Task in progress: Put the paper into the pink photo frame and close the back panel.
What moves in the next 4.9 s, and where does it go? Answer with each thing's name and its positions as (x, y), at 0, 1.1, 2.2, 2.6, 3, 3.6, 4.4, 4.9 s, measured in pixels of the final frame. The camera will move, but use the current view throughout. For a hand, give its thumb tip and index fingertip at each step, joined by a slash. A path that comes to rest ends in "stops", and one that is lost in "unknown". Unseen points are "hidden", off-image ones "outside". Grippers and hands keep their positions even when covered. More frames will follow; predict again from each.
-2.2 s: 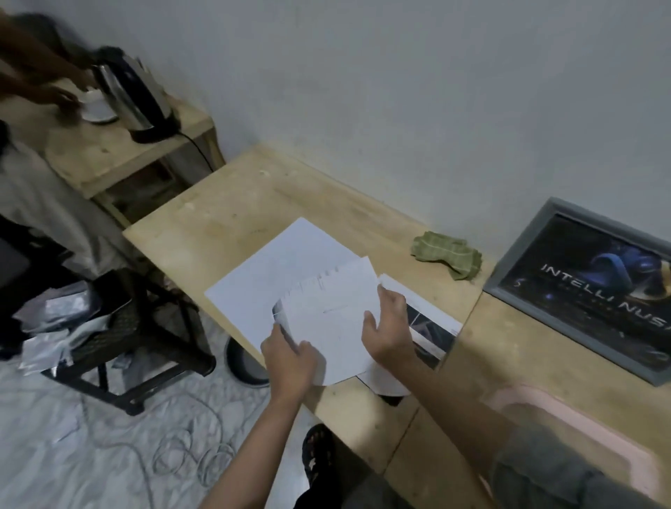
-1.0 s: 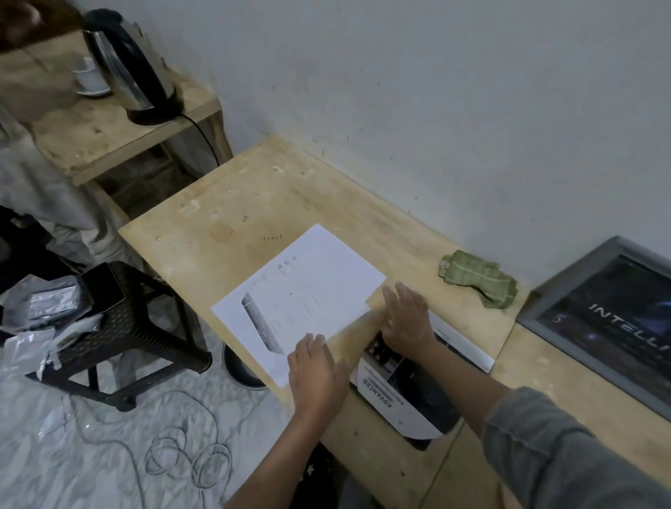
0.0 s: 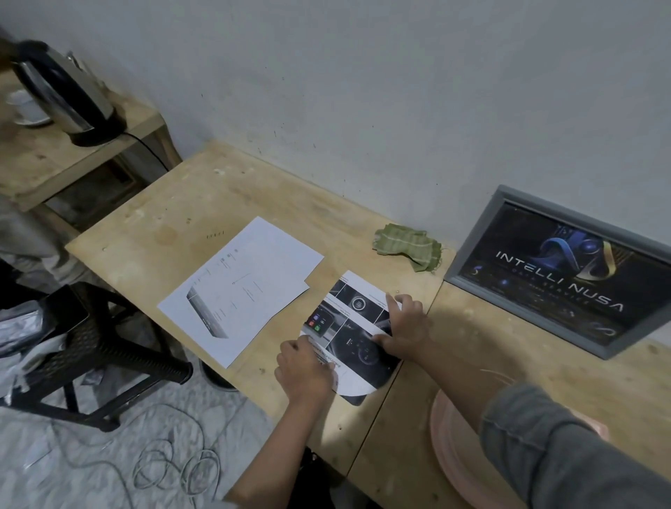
arch-cut car brochure page: (351, 335) (372, 322) (499, 440) (503, 443) (519, 456) (494, 425) stops
left hand: (331, 360)/(306, 340) (317, 342)/(324, 340) (483, 474)/(475, 407) (483, 482)/(484, 413) (517, 494)/(515, 445) outside outside (533, 482)/(508, 474)
right hand: (371, 335)/(388, 292) (430, 304)/(424, 302) outside/(574, 490) outside/(585, 489) outside outside outside outside

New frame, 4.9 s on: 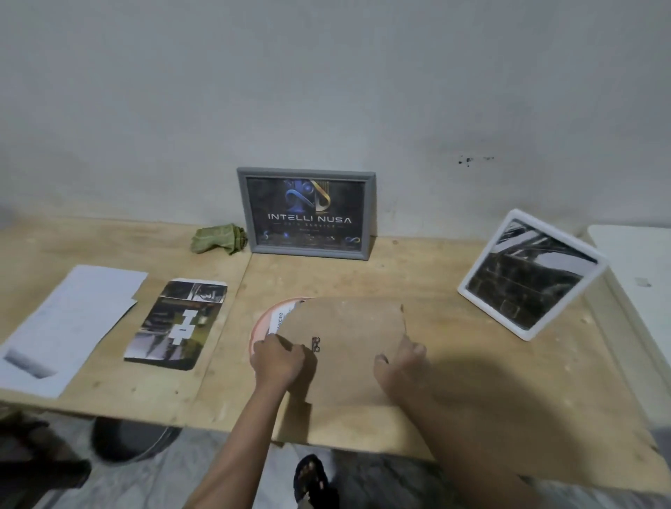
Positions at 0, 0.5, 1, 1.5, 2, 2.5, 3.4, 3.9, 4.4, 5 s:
brown arched back panel: (344, 349) (295, 340) (300, 338) (301, 337) (303, 339) (306, 338) (311, 339) (311, 339) (308, 335) (306, 336)
pink arched photo frame: (262, 327) (262, 327) (262, 327) (262, 327) (262, 327) (262, 327) (262, 327) (262, 327) (278, 315) (274, 323)
left hand: (297, 345)/(288, 351) (259, 341)/(247, 341) (268, 345)/(256, 336) (285, 363)/(261, 320) (277, 375)/(279, 319) (275, 380)/(295, 316) (280, 381)/(307, 306) (280, 383)/(304, 304) (281, 352)/(271, 322) (260, 347)/(258, 344)
right hand: (381, 361)/(399, 352) (327, 353)/(341, 346) (330, 354)/(351, 335) (329, 374)/(352, 330) (351, 375)/(343, 322) (353, 376)/(342, 313) (343, 362)/(329, 307) (345, 366)/(334, 299) (340, 366)/(352, 315) (350, 365)/(363, 332)

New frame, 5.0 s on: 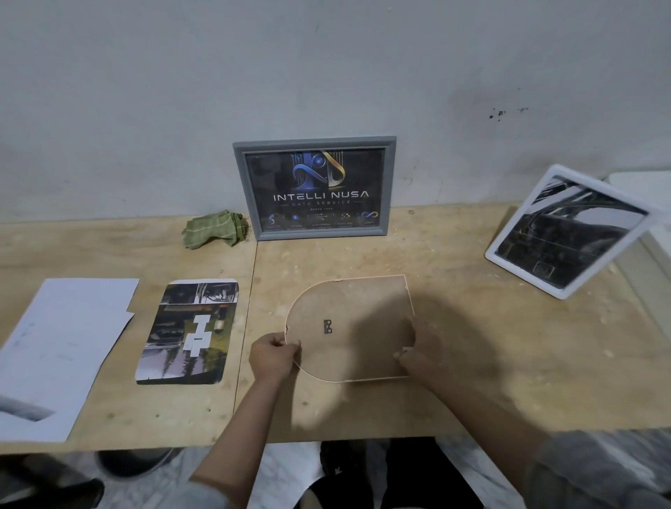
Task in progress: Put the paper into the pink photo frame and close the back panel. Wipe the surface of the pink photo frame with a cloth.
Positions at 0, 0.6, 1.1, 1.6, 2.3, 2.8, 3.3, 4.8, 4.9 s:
arch-cut car brochure page: hidden hidden (320, 231) (257, 257) (97, 266) (91, 266) (170, 264) (293, 250) (297, 265)
brown arched back panel: (353, 330) (344, 296) hidden hidden hidden hidden hidden hidden hidden
pink arched photo frame: (353, 332) (344, 301) (321, 234) (258, 261) (96, 267) (90, 267) (170, 266) (297, 261) (302, 268)
green cloth: (215, 229) (215, 229) (215, 229) (210, 227) (204, 225) (193, 225) (180, 199) (342, 295) (351, 247)
left hand: (299, 346)/(296, 344) (282, 301)/(277, 298) (255, 272)/(271, 280) (200, 304)/(217, 321) (10, 285)/(61, 313) (13, 283)/(49, 314) (102, 277)/(131, 305) (213, 267)/(230, 309) (220, 265)/(237, 307)
right hand: (402, 353)/(407, 315) (364, 350)/(368, 315) (389, 224)/(378, 242) (326, 235)/(318, 252) (212, 245)/(206, 230) (207, 225)/(204, 219) (187, 184)/(169, 169) (361, 284)/(359, 289) (370, 236)/(356, 239)

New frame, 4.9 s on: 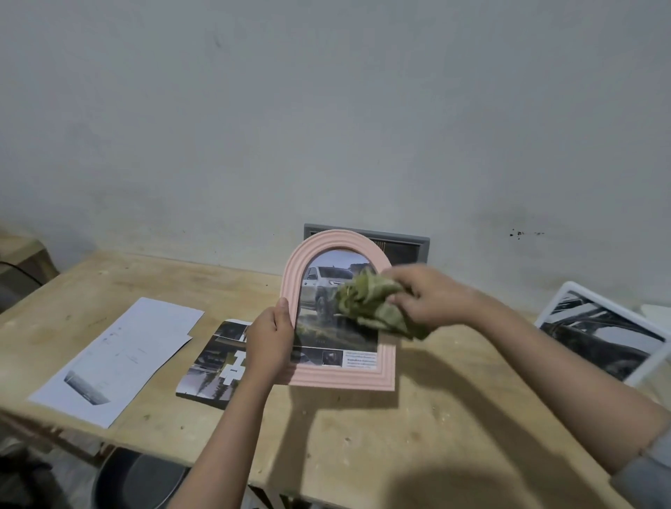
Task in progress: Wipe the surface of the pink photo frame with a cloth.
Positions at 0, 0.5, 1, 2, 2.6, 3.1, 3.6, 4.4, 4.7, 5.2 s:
arch-cut car brochure page: (333, 310) (344, 310) (336, 291) (365, 289) (355, 292) (366, 317) (360, 290) (373, 267) (370, 276) (348, 264)
pink arched photo frame: (337, 312) (347, 312) (336, 294) (367, 296) (358, 295) (377, 314) (360, 295) (374, 283) (370, 283) (348, 266)
green cloth: (375, 302) (385, 296) (362, 345) (370, 290) (371, 292) (375, 276) (343, 361) (362, 302) (357, 331) (383, 330)
left hand: (280, 296)/(282, 331) (283, 298)/(288, 330) (273, 278)/(278, 310) (301, 277)/(301, 312) (292, 276)/(290, 315) (310, 288)/(310, 327) (300, 282)/(299, 319) (307, 268)/(321, 305) (305, 270)/(306, 305) (289, 247)/(287, 286)
right hand: (391, 295)/(380, 296) (401, 333)/(373, 297) (396, 365)/(375, 351) (389, 321)/(350, 285) (380, 278)/(361, 274) (389, 311)/(353, 271) (370, 370)/(330, 358) (375, 334)/(334, 301) (381, 353)/(337, 341) (396, 332)/(388, 327)

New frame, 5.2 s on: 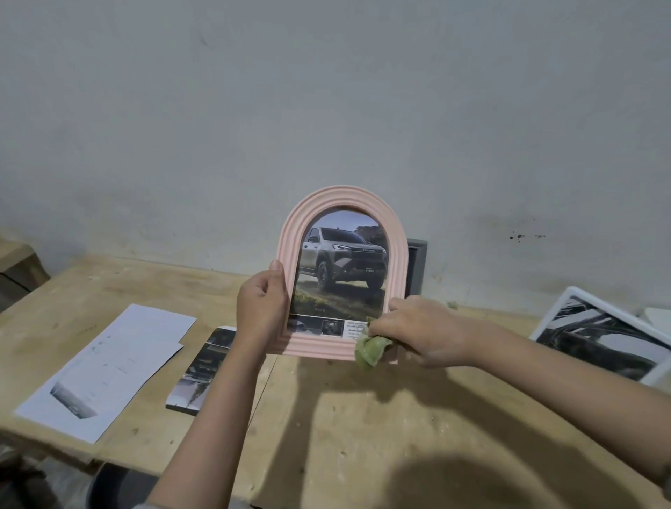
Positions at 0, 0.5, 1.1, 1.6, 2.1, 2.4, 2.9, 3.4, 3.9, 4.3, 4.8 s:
arch-cut car brochure page: (339, 273) (379, 314) (381, 305) (335, 264) (305, 240) (322, 255) (337, 265) (320, 274) (381, 327) (357, 292) (323, 303)
pink arched photo frame: (339, 275) (382, 316) (382, 309) (336, 266) (306, 241) (323, 261) (338, 275) (321, 278) (383, 324) (361, 305) (324, 307)
green cloth: (374, 346) (347, 226) (373, 228) (386, 252) (389, 317) (436, 262) (375, 318) (366, 375) (340, 234) (309, 306) (305, 381)
left hand: (277, 256)/(275, 296) (327, 286)/(323, 317) (323, 291)/(320, 320) (274, 269)/(283, 300) (244, 257)/(257, 284) (276, 280)/(292, 287) (319, 302)/(324, 306) (301, 306)/(307, 311) (333, 323)/(345, 332) (316, 327)/(324, 311) (291, 326)/(299, 328)
right hand: (390, 343)/(381, 338) (383, 248)/(349, 221) (419, 248)/(374, 212) (414, 281)/(387, 246) (422, 324)/(387, 302) (455, 299)/(442, 256) (399, 355)/(375, 307) (363, 359)/(343, 347) (370, 261)/(341, 231) (340, 334)/(301, 303) (340, 387)/(297, 374)

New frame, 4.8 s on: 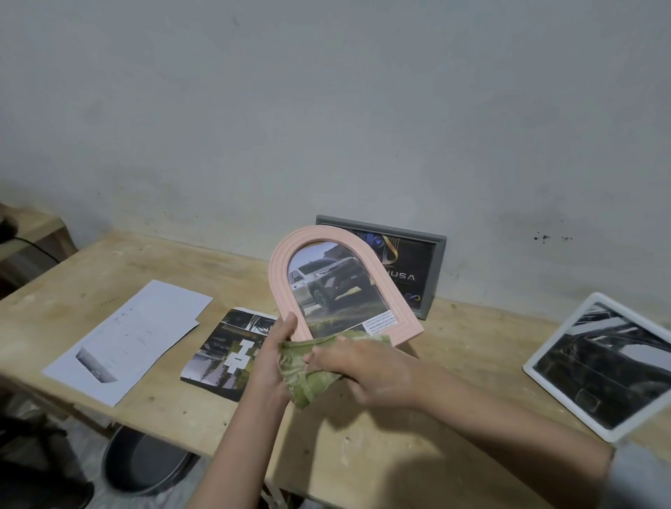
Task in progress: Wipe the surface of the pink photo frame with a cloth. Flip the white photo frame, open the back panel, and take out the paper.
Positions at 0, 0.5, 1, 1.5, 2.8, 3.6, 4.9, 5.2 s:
arch-cut car brochure page: (338, 291) (268, 286) (182, 268) (184, 267) (450, 281) (515, 279) stops
pink arched photo frame: (339, 295) (268, 289) (182, 270) (184, 269) (449, 281) (516, 277) stops
green cloth: (317, 365) (316, 361) (272, 280) (274, 270) (275, 275) (275, 275) hidden hidden
white photo frame: (606, 365) (606, 365) (606, 365) (606, 365) (606, 365) (606, 365) outside outside
left hand: (305, 310)/(313, 314) (224, 309)/(239, 302) (139, 285)/(151, 278) (143, 280)/(155, 277) (400, 292)/(403, 275) (470, 282)/(474, 275) (605, 289)/(592, 307) (601, 289)/(590, 306)
right hand: (350, 373)/(309, 358) (338, 355)/(326, 355) (282, 279)/(279, 280) (277, 282)/(270, 268) (499, 268)/(502, 259) (560, 272)/(569, 270) (669, 383)/(661, 381) (661, 389)/(662, 391)

